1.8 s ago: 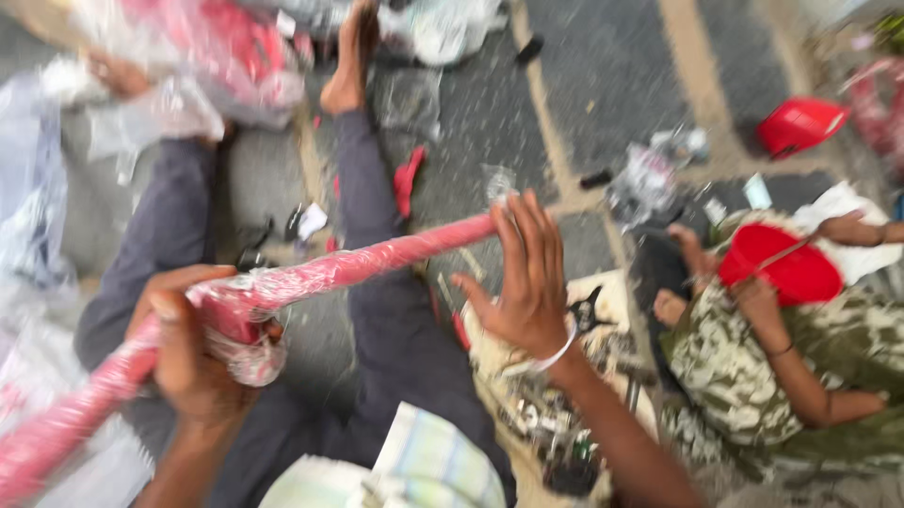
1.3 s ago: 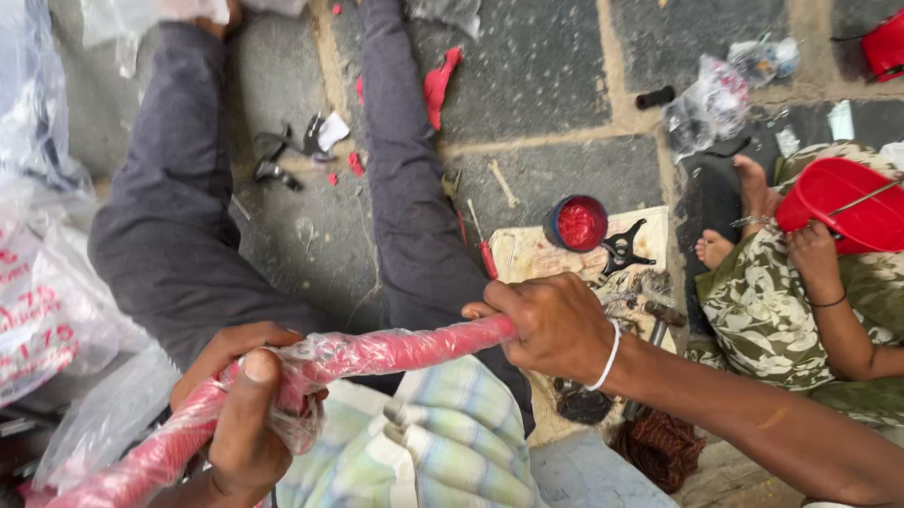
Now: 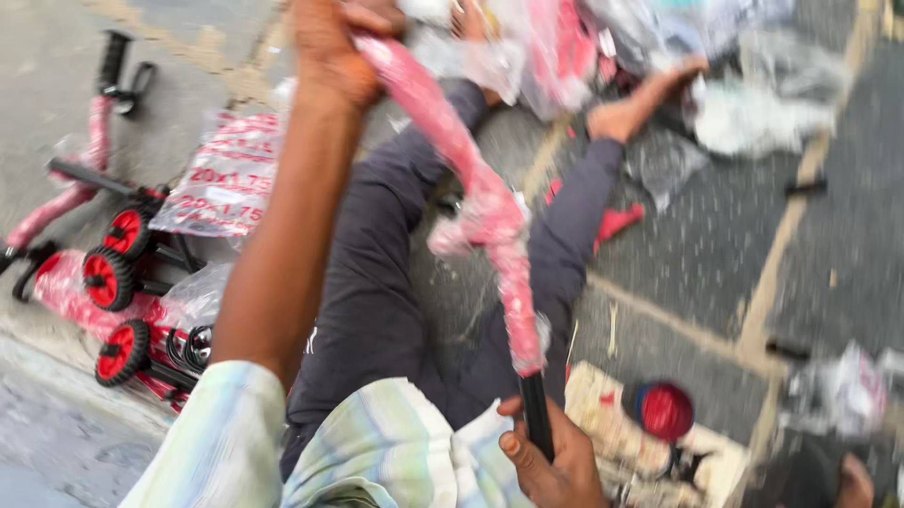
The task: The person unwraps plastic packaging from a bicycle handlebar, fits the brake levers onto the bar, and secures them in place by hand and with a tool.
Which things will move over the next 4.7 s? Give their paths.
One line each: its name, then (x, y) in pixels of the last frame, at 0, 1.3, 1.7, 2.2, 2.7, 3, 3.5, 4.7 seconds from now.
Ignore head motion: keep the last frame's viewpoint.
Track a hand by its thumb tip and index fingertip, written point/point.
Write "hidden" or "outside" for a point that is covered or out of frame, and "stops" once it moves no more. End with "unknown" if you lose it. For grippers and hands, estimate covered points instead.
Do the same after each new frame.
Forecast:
black bicycle handlebar in red wrapping: (492, 214) (515, 203) (507, 227) (520, 231) (535, 230) (531, 234) (549, 229) (523, 237)
left hand: outside (441, 23)/(451, 61) (426, 36)/(445, 76) (426, 48)/(481, 85) (498, 113)/(518, 95) (502, 106)/(512, 96) (499, 72)/(503, 118) (508, 68)/(502, 113)
right hand: (503, 435)/(503, 404) (506, 444)/(508, 424) (505, 447)/(507, 433) (520, 448)/(517, 432) (526, 433)/(525, 419) (538, 445)/(535, 426) (524, 423)/(533, 407) (496, 437)/(503, 422)

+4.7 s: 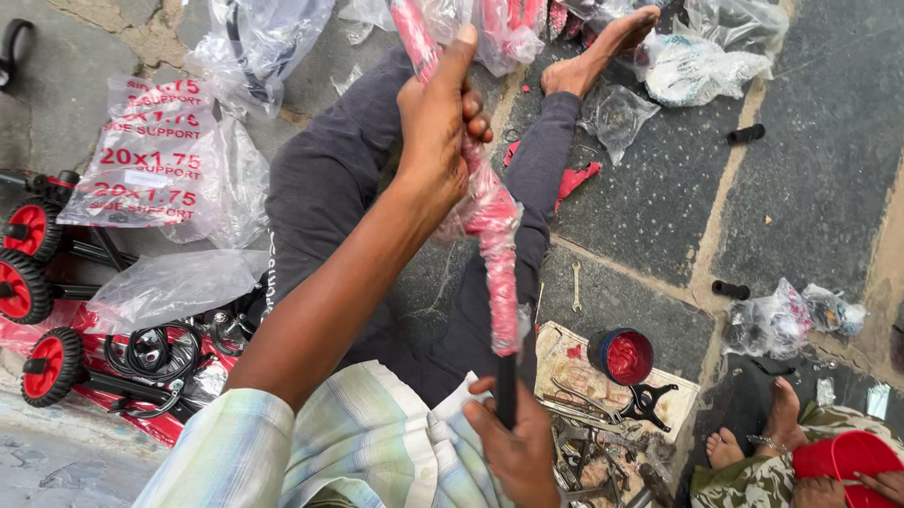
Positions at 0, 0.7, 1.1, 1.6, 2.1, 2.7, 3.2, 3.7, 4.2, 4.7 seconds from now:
black bicycle handlebar in red wrapping: (489, 207) (477, 215) (483, 220) (498, 219) (524, 239) (523, 235) (527, 235) (554, 169) (592, 228) (627, 276)
left hand: (464, 22)/(460, 74) (404, 5)/(404, 43) (421, 45)/(415, 90) (414, 80)/(413, 119) (426, 100)/(439, 156) (479, 126)/(453, 180) (446, 110)/(445, 161) (468, 116)/(484, 163) (554, 333)/(560, 311) (550, 248)/(534, 234)
right hand: (473, 407)/(478, 391) (472, 397)/(481, 395) (486, 407)/(495, 401) (535, 372)/(540, 358) (577, 357)/(587, 344) (564, 354)/(571, 347) (576, 348)/(585, 340) (548, 267)/(547, 245) (615, 220)/(583, 188) (685, 230)/(634, 249)

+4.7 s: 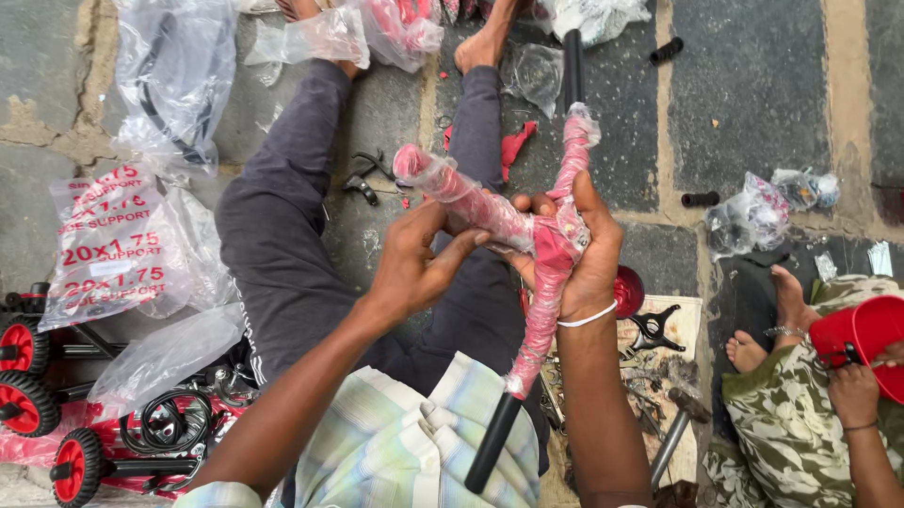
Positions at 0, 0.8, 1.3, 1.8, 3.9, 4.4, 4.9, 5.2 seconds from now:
black bicycle handlebar in red wrapping: (554, 237) (594, 283) (612, 285) (640, 274) (694, 275) (656, 293) (562, 277) (572, 217)
strip of clear plastic wrap: hidden (420, 210) (407, 227) (408, 236) (431, 136) (586, 253) (512, 202) (493, 242)
left hand: (476, 232)/(458, 223) (418, 172)/(390, 179) (391, 152)/(371, 168) (357, 164)/(328, 174) (341, 56)/(328, 31) (566, 260)/(548, 224) (512, 188)/(498, 201) (469, 253)/(458, 237)
right hand: (593, 177)/(550, 210) (605, 275)/(602, 265) (632, 277)/(627, 266) (628, 278)/(633, 255) (737, 264)/(700, 217) (714, 226)/(675, 249) (600, 269)/(578, 272) (650, 171)/(609, 186)

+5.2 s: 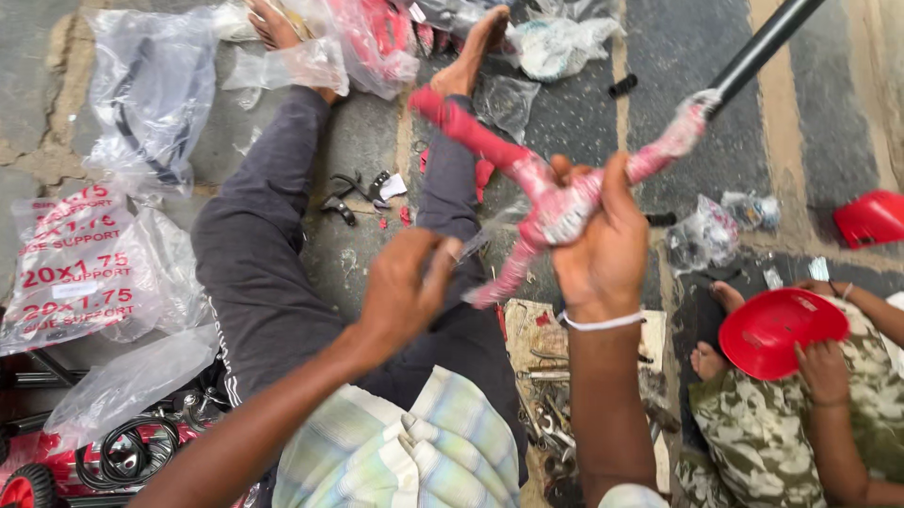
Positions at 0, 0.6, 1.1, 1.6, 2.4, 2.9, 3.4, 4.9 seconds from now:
black bicycle handlebar in red wrapping: (558, 212) (432, 167) (410, 188) (364, 177) (322, 175) (269, 206) (329, 251) (301, 180)
strip of clear plastic wrap: (483, 237) (454, 275) (446, 254) (457, 271) (486, 259) (460, 279) (638, 159) (387, 236)
left hand: (460, 247)/(449, 233) (379, 172)/(422, 204) (420, 206)/(405, 191) (309, 146)/(370, 165) (317, 148)/(345, 173) (182, 195)/(282, 185) (309, 243)/(359, 213) (324, 160)/(315, 169)
right hand: (629, 167)/(592, 181) (532, 225)/(526, 203) (457, 267)/(438, 269) (477, 226)/(471, 219) (554, 335)/(546, 340) (498, 299)/(500, 299) (737, 147)/(719, 154) (462, 245)/(440, 284)

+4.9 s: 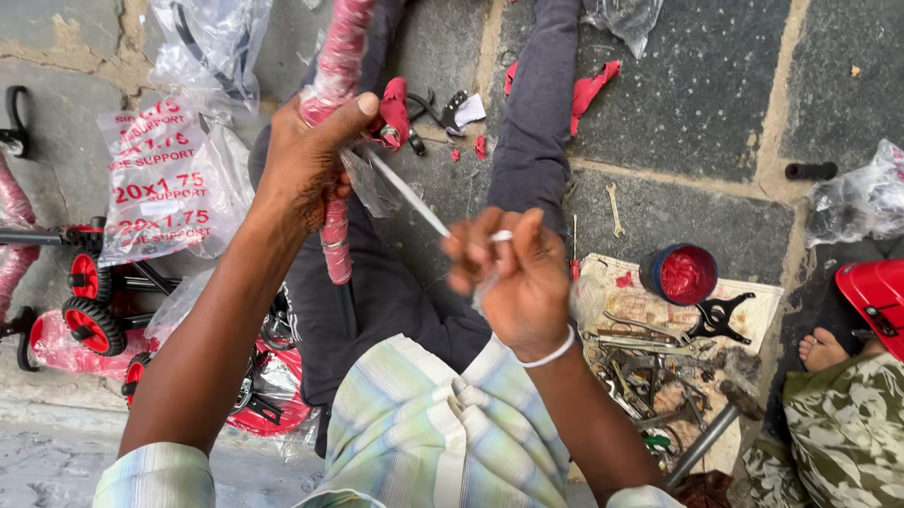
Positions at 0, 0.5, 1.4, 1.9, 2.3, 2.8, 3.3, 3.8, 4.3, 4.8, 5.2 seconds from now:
black bicycle handlebar in red wrapping: (332, 127) (241, 89) (452, 219) (448, 227) (449, 226) (434, 219) (441, 214) (429, 214) stops
strip of clear plastic wrap: (431, 219) (708, 263) hidden hidden hidden hidden hidden hidden hidden hidden hidden
left hand: (357, 101)/(348, 110) (221, 40)/(264, 66) (424, 184)/(474, 220) (416, 225)/(429, 236) (456, 253)/(457, 226) (444, 251)/(446, 236) (430, 239)/(426, 229) (416, 211)/(417, 216) (431, 212)/(425, 219) (422, 222)/(405, 209) (408, 216)/(405, 204)
right hand: (527, 238)/(495, 280) (717, 280)/(729, 277) (495, 219)/(484, 241) (473, 252)/(467, 249) (470, 252)/(475, 238) (464, 247)/(463, 233) (448, 214)/(446, 208) (439, 205)/(438, 204) (432, 216)/(428, 215) (434, 224)/(431, 218) (432, 229)/(431, 225)

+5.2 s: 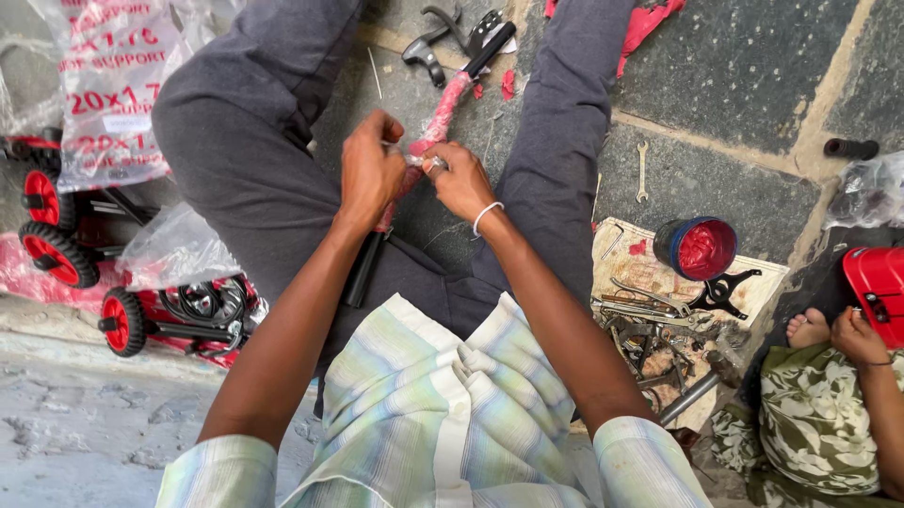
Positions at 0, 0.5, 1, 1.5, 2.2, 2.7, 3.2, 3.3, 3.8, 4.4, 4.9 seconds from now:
left hand: (400, 150)/(398, 135) (409, 151)/(402, 153) (395, 137)/(404, 139) (387, 145)/(393, 148) (395, 152)/(402, 157) (398, 141)/(397, 150) (390, 142)/(391, 151) (390, 142)/(389, 151) (399, 157)/(396, 149) (403, 135)/(402, 150) (411, 144)/(395, 128)
right hand: (426, 165)/(425, 160) (434, 165)/(439, 170) (435, 192)/(434, 181) (434, 191)/(430, 198) (396, 197)/(392, 211) (429, 136)/(413, 107) (413, 142)/(408, 139) (416, 145)/(409, 140) (422, 147)/(422, 143) (412, 142)/(411, 139) (409, 151)/(419, 144)

